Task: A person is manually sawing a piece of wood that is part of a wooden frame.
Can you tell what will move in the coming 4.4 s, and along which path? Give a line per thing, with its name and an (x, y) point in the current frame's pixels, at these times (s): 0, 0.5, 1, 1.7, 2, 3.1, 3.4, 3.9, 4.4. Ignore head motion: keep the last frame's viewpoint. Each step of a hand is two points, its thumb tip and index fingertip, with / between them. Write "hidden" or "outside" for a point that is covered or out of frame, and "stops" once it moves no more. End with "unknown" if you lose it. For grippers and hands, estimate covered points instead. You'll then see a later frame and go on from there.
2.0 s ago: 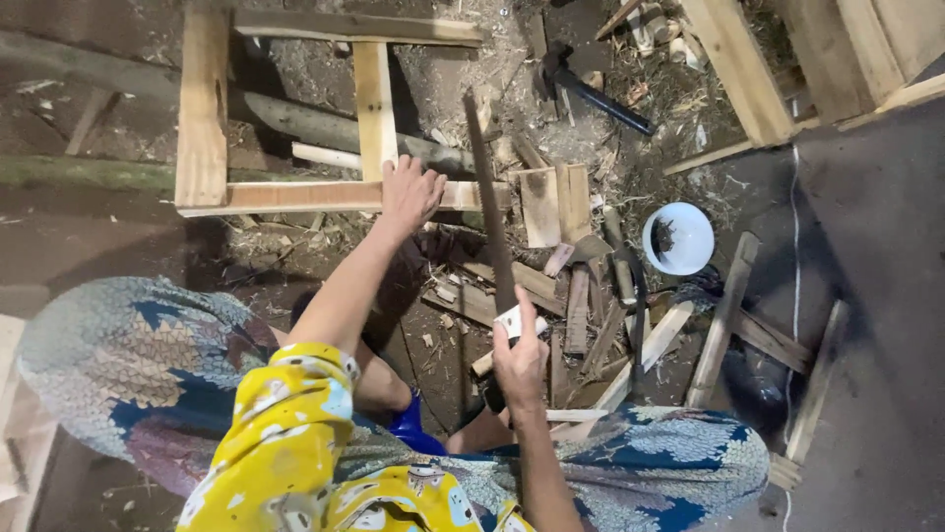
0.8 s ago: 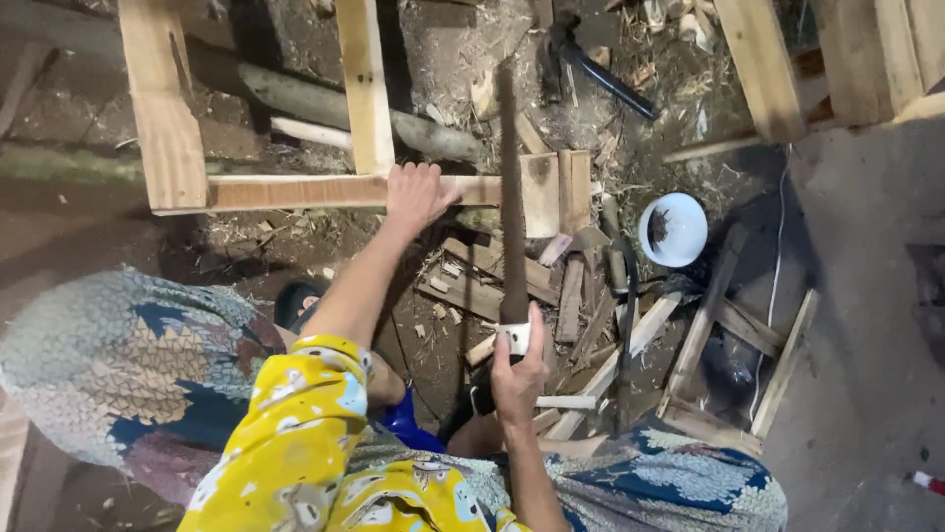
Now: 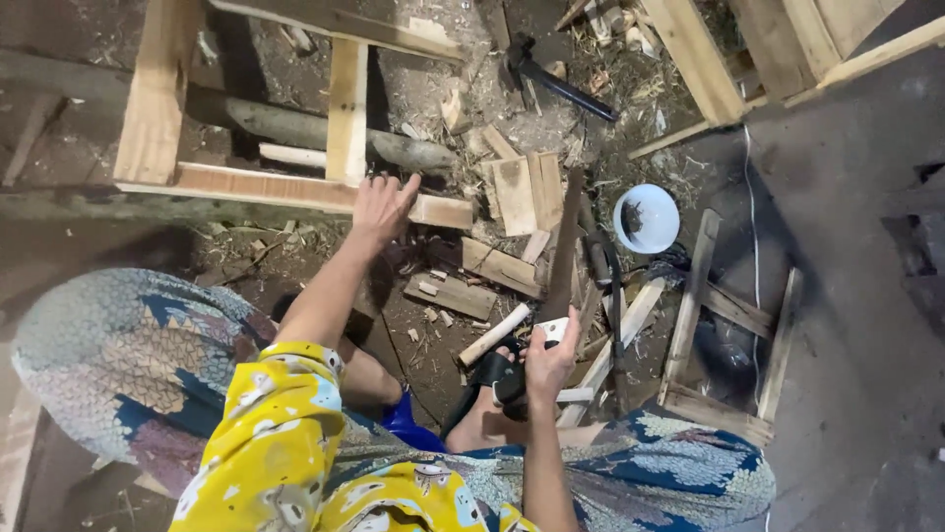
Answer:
hand saw: (561, 281) (550, 271) (545, 281) (466, 228) (449, 206) (448, 218) (454, 221) (457, 230) (456, 231)
left hand: (404, 211)/(411, 182) (433, 190)/(427, 168) (442, 183)/(422, 172) (415, 170)/(407, 188) (412, 166)/(407, 185) (410, 162)/(405, 183) (424, 177)/(411, 160) (382, 223)/(371, 201) (377, 232)/(372, 231)
right hand: (540, 329)/(571, 306) (524, 318)/(554, 292) (529, 337)/(559, 313) (462, 303)/(485, 273) (454, 276)/(468, 254) (447, 291)/(453, 298) (453, 290)/(460, 294) (453, 300)/(461, 298) (458, 296)/(463, 293)

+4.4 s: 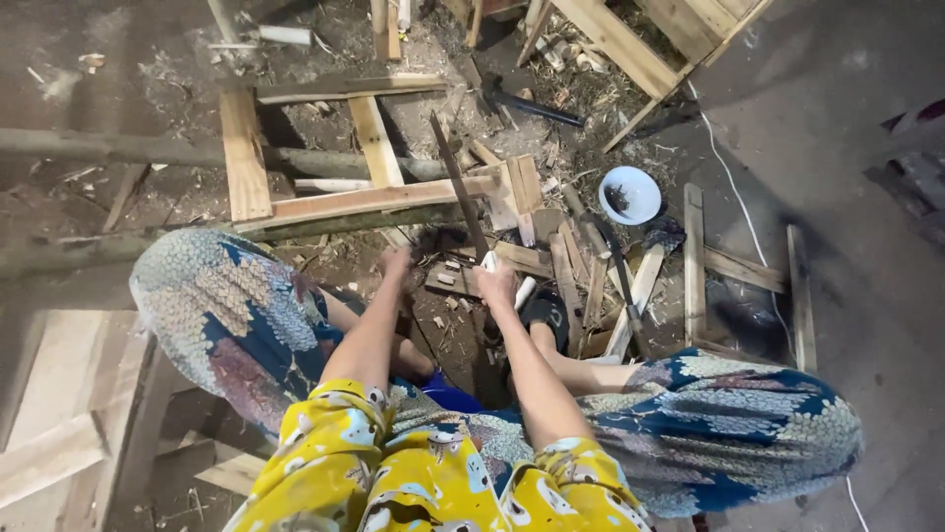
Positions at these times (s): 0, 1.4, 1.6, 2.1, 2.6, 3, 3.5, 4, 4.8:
hand saw: (470, 214) (467, 213) (471, 205) (471, 203) (471, 203) (472, 203) (471, 205) (470, 201) (480, 193)
long grey log: (273, 160) (273, 160) (273, 160) (273, 160) (273, 160) (273, 160) (273, 160) (284, 165) (242, 176)
left hand: (408, 248)/(404, 250) (398, 249)/(399, 251) (389, 233)/(387, 240) (394, 219)/(383, 223) (376, 207)/(364, 242) (402, 211)/(383, 197) (419, 183)/(413, 181) (432, 179)/(425, 182) (437, 217)/(424, 205)

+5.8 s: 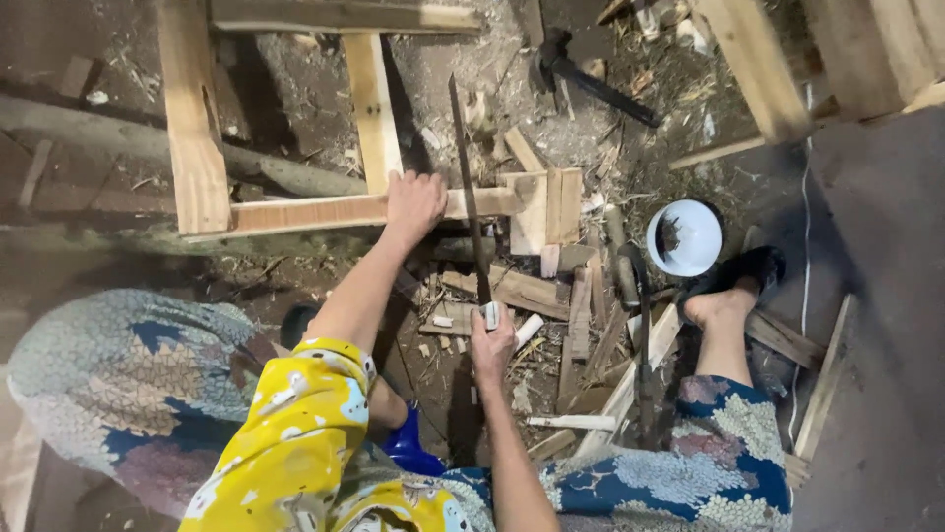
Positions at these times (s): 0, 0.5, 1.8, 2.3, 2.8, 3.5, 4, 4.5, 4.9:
hand saw: (475, 236) (466, 229) (468, 232) (459, 227) (460, 257) (455, 212) (461, 259) (462, 280) (461, 266)
left hand: (438, 188)/(432, 191) (433, 189)/(433, 199) (439, 178)/(432, 201) (429, 177)/(423, 196) (429, 179)/(422, 195) (426, 180)/(423, 194) (423, 176)/(422, 196) (425, 175)/(420, 209) (426, 183)/(426, 202)
right hand: (471, 314)/(479, 312) (460, 300)/(473, 290) (465, 308)/(477, 296) (452, 298)/(459, 298) (450, 334)/(455, 333) (448, 284)/(463, 276) (461, 336)/(476, 325) (457, 355)/(460, 352) (452, 339)/(467, 327)

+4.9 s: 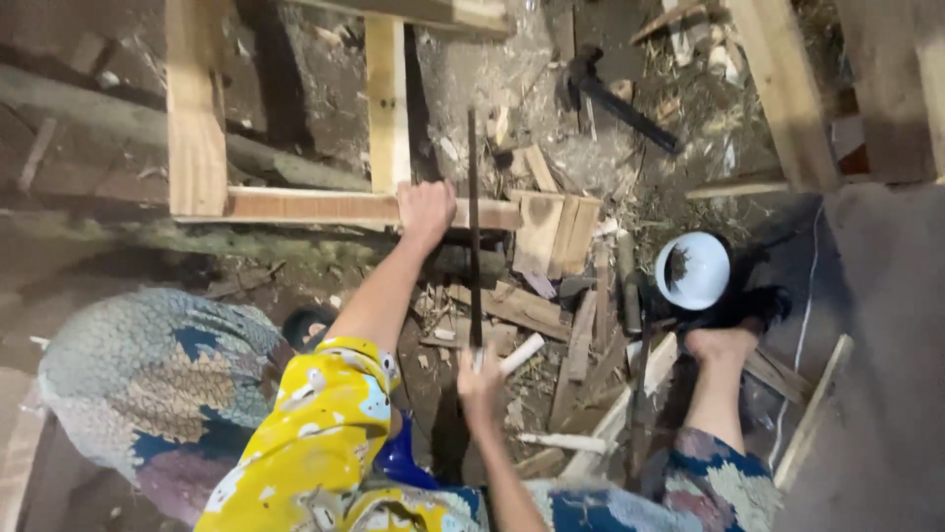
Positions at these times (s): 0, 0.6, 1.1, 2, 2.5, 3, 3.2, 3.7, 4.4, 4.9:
hand saw: (474, 273) (473, 262) (478, 239) (479, 253) (476, 239) (477, 288) (484, 315) (475, 293) (475, 235) (476, 232)
wooden frame: (387, 109) (385, 105) (386, 105) (382, 109) (375, 86) (374, 98) (376, 93) (380, 83) (392, 60) (392, 52)
left hand: (445, 183)/(442, 201) (445, 183)/(439, 200) (447, 180)/(441, 197) (443, 178)/(437, 194) (438, 169)/(434, 199) (438, 167)/(434, 198) (439, 163)/(433, 194) (450, 162)/(436, 157) (461, 149)/(442, 150) (461, 146)/(443, 144)
right hand: (459, 348)/(474, 336) (462, 352)/(467, 333) (460, 307)/(480, 291) (473, 338)/(485, 339) (477, 337)/(490, 323) (472, 357)/(491, 343) (480, 401)/(487, 398) (647, 321)/(647, 308) (763, 285)/(749, 278) (768, 284)/(748, 276)

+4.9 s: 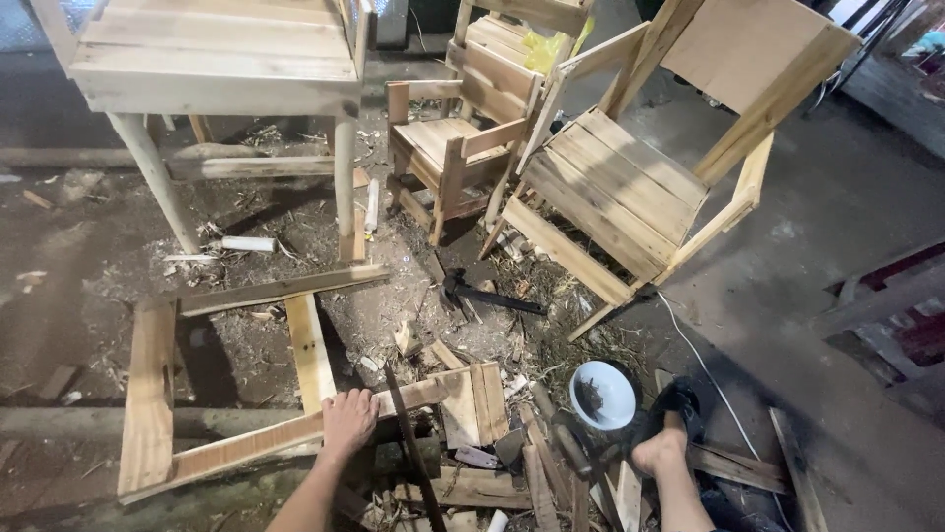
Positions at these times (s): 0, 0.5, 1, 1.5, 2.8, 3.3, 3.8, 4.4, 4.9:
hand saw: (419, 468) (417, 462) (417, 467) (429, 469) (421, 477) (433, 491) (431, 498) (421, 506) (423, 514)
wooden frame: (309, 355) (307, 351) (308, 354) (318, 350) (311, 348) (309, 361) (298, 377) (295, 379) (290, 377)
left hand: (376, 397)/(365, 403) (376, 394)/(362, 398) (376, 397)/(364, 400) (358, 426)/(364, 389) (369, 404)/(360, 396) (362, 406)/(356, 408) (357, 415)/(353, 431) (352, 417)/(351, 433) (347, 416)/(344, 443)
right hand: (671, 404)/(653, 404) (670, 402)/(653, 401) (673, 406)/(654, 403) (681, 405)/(661, 405) (667, 402)/(653, 400) (677, 407)/(655, 406) (610, 445)/(593, 433) (470, 505)/(487, 486) outside

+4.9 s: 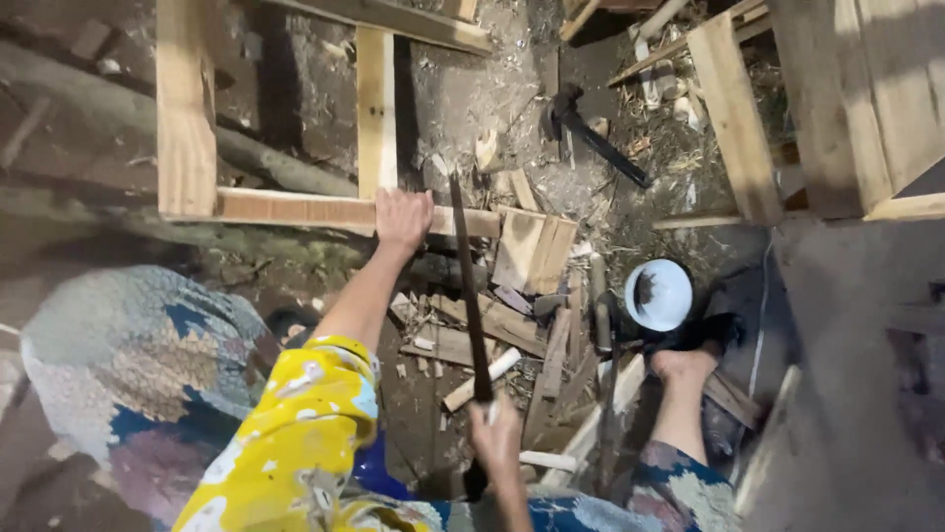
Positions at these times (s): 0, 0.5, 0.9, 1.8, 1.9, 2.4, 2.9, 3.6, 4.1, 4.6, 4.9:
hand saw: (474, 325) (470, 298) (470, 313) (469, 277) (470, 320) (476, 353) (478, 349) (468, 331) (475, 355) stops
wooden frame: (375, 118) (379, 129) (373, 130) (377, 126) (374, 137) (375, 130) (379, 132) (376, 132) (382, 144) stops
left hand: (425, 194)/(412, 219) (428, 200)/(416, 222) (430, 203)/(417, 219) (431, 208)/(419, 222) (429, 207)/(418, 226) (429, 209)/(417, 229) (431, 212)/(419, 229) (430, 207)/(418, 233) (441, 209)/(427, 224) (441, 211)/(427, 232) (441, 209)/(428, 238)
right hand: (473, 411)/(482, 402) (472, 375)/(482, 368) (469, 388)/(480, 379) (466, 370)/(482, 354) (469, 399)/(482, 383) (475, 434)/(481, 424) (475, 429)/(480, 423) (465, 409)/(477, 396) (470, 445)/(484, 425) (476, 448)/(505, 402) (480, 451)/(504, 405)

